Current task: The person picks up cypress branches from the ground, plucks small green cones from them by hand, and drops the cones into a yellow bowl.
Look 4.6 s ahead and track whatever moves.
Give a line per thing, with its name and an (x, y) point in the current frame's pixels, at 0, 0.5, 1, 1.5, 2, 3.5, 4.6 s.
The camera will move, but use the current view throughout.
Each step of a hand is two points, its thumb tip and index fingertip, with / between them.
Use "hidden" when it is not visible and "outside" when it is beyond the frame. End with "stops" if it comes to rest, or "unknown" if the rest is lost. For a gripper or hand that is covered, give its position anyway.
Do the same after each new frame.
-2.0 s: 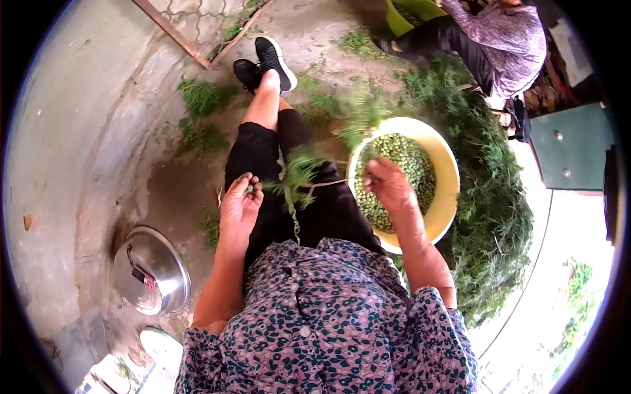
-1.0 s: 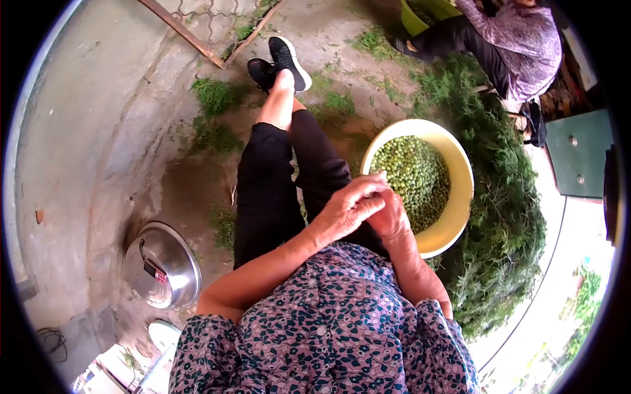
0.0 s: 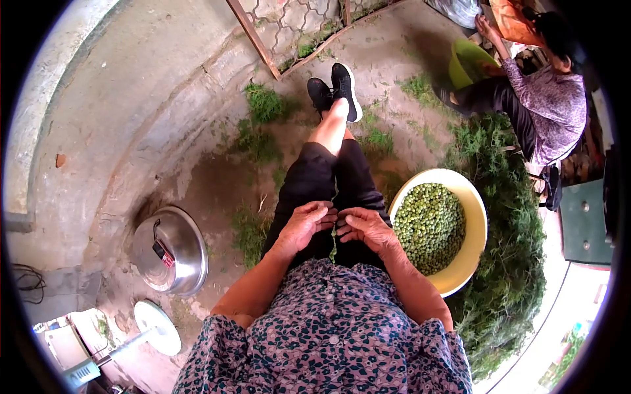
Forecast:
left hand: (325, 207)/(332, 205) (333, 216)/(341, 210) (344, 230)/(354, 222) (344, 243)/(351, 234) (320, 237)/(325, 232) (314, 224)/(320, 220) (254, 178)/(261, 169)
right hand: (351, 216)/(343, 212) (360, 202)/(351, 199) (364, 199)/(356, 194) (364, 197)/(357, 193) (361, 192)/(353, 189) (365, 192)/(357, 189) (349, 210)/(343, 205)

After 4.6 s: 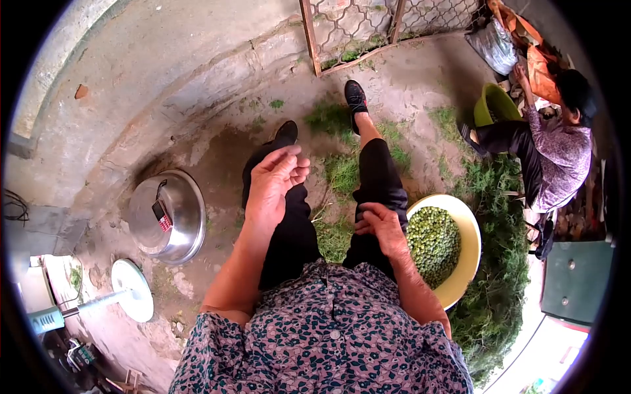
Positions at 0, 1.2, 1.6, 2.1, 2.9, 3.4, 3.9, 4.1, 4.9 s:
cypress branch with long stem: (328, 119) (328, 119) (328, 119) (328, 119) (342, 92) (345, 68) (345, 70) (359, 75) (363, 75)
left hand: (294, 159)/(301, 152) (293, 156)/(301, 149) (301, 92)/(307, 92) (310, 81)/(314, 83) (319, 82)/(323, 84) (343, 92)/(342, 93) (344, 88)/(341, 84) (356, 95)/(354, 89) (355, 93)/(351, 91)
right hand: (367, 213)/(361, 207) (387, 224)/(384, 213) (340, 207)/(339, 201) (330, 213)/(330, 211) (343, 183)/(343, 183) (350, 119)/(351, 123) (368, 110)/(371, 108) (366, 98)/(366, 99) (370, 96)/(368, 99)

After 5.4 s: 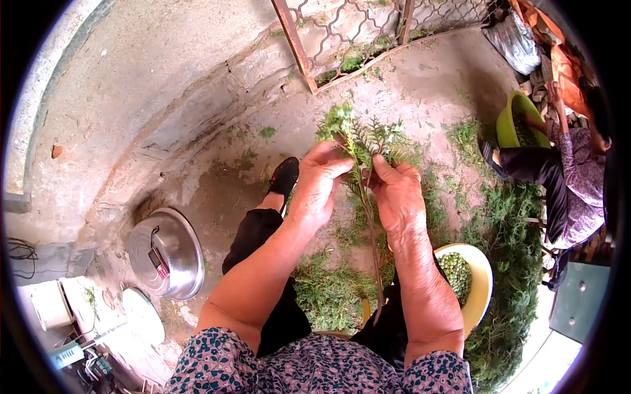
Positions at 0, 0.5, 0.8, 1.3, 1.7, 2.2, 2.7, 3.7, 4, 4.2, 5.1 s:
cypress branch with long stem: (360, 144) (361, 140) (363, 139) (374, 140) (366, 136) (356, 143) (338, 145) (347, 150) (347, 150) (347, 151) (345, 146)
left hand: (350, 158)/(347, 140) (351, 156)/(328, 124) (348, 156)/(329, 120) (346, 155)/(344, 140) (356, 149)/(356, 142) (349, 150)/(351, 147) (338, 141)/(340, 138) (352, 152)/(354, 154) (353, 155)/(355, 151) (354, 156)/(356, 153) (346, 152)/(349, 154)
right hand: (376, 155)/(379, 161) (376, 155)/(378, 154) (363, 164)/(367, 147) (370, 165)/(377, 144) (362, 168)/(369, 150) (367, 169)/(373, 156) (375, 162)/(382, 147) (362, 158)/(370, 144) (362, 159)/(368, 146) (362, 161)/(367, 148) (384, 150)/(379, 145)

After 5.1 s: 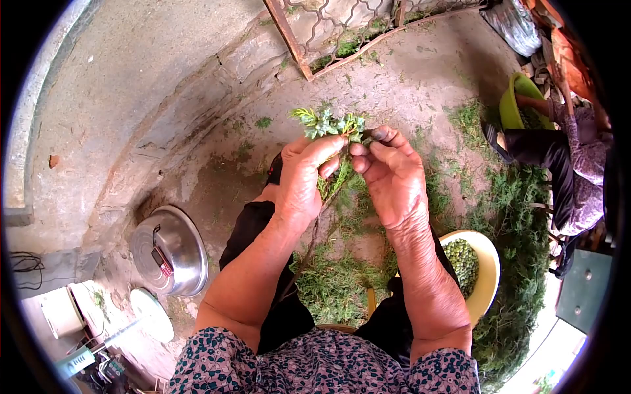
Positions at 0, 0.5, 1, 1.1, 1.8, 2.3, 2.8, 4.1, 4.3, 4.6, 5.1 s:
cypress branch with long stem: (335, 133) (335, 138) (337, 140) (337, 141) (332, 137) (341, 152) (344, 154) (341, 154) (337, 154) (344, 164) (338, 163)
handful of small green cones: hidden hidden hidden hidden (377, 149) hidden hidden hidden (397, 165) (390, 163) (377, 161)
left hand: (337, 139)/(341, 141) (344, 144)/(345, 143) (347, 146)/(345, 147) (346, 146)/(345, 149) (339, 146)/(342, 144) (353, 156)/(351, 151) (356, 161)/(359, 159) (350, 154)/(350, 151) (352, 154)/(349, 148) (357, 166)/(354, 159) (354, 167)/(351, 160)
right hand: (378, 135)/(373, 130) (364, 141)/(362, 134) (364, 145)/(367, 134) (366, 145)/(367, 135) (392, 138)/(386, 127) (375, 140)/(371, 136) (389, 142)/(379, 140) (387, 145)/(386, 133) (398, 137)/(395, 134) (376, 143)/(367, 135) (375, 142)/(369, 150)

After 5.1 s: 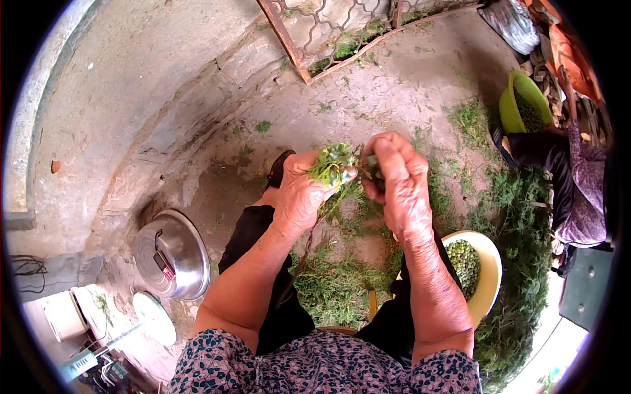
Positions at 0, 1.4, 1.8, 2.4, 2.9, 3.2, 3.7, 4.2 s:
cypress branch with long stem: (334, 168) (347, 149) (346, 167) (350, 321) (353, 370) (328, 350) (358, 336) (368, 334)
handful of small green cones: (373, 165) hidden (414, 153) (415, 346) (463, 331) (476, 325) hidden hidden
left hand: (350, 172)/(348, 165) (347, 157)/(349, 153) (345, 171)/(348, 175) (338, 317)/(324, 322) (345, 373)/(346, 368) (330, 348)/(331, 345) (360, 337)/(360, 335) (371, 334)/(369, 335)
right hand: (370, 147)/(365, 155) (367, 153)/(367, 140) (399, 155)/(402, 148) (389, 345)/(397, 330) (415, 366)/(415, 360) (469, 324)/(476, 314) (468, 311)/(473, 300) (386, 338)/(391, 321)

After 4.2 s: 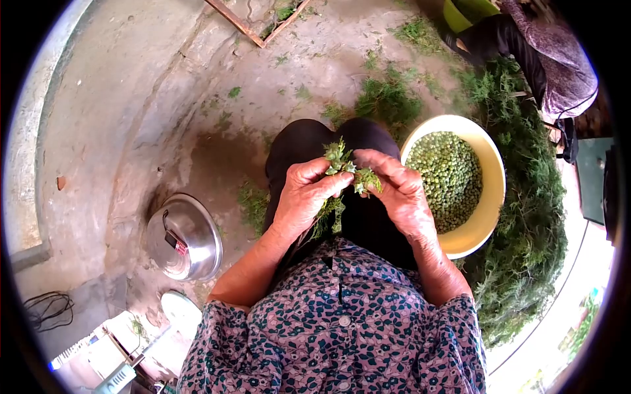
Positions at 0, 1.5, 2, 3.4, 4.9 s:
cypress branch with long stem: (345, 177) (342, 178) (341, 170) (335, 166) (341, 186)
left hand: (347, 175)/(347, 181) (348, 178)/(343, 183) (346, 173)/(342, 181) (337, 184)/(336, 175) (344, 187)/(340, 190)
right hand: (367, 179)/(361, 155) (392, 159)/(384, 163) (351, 187)/(360, 170) (341, 186)/(339, 164) (345, 184)/(341, 172)

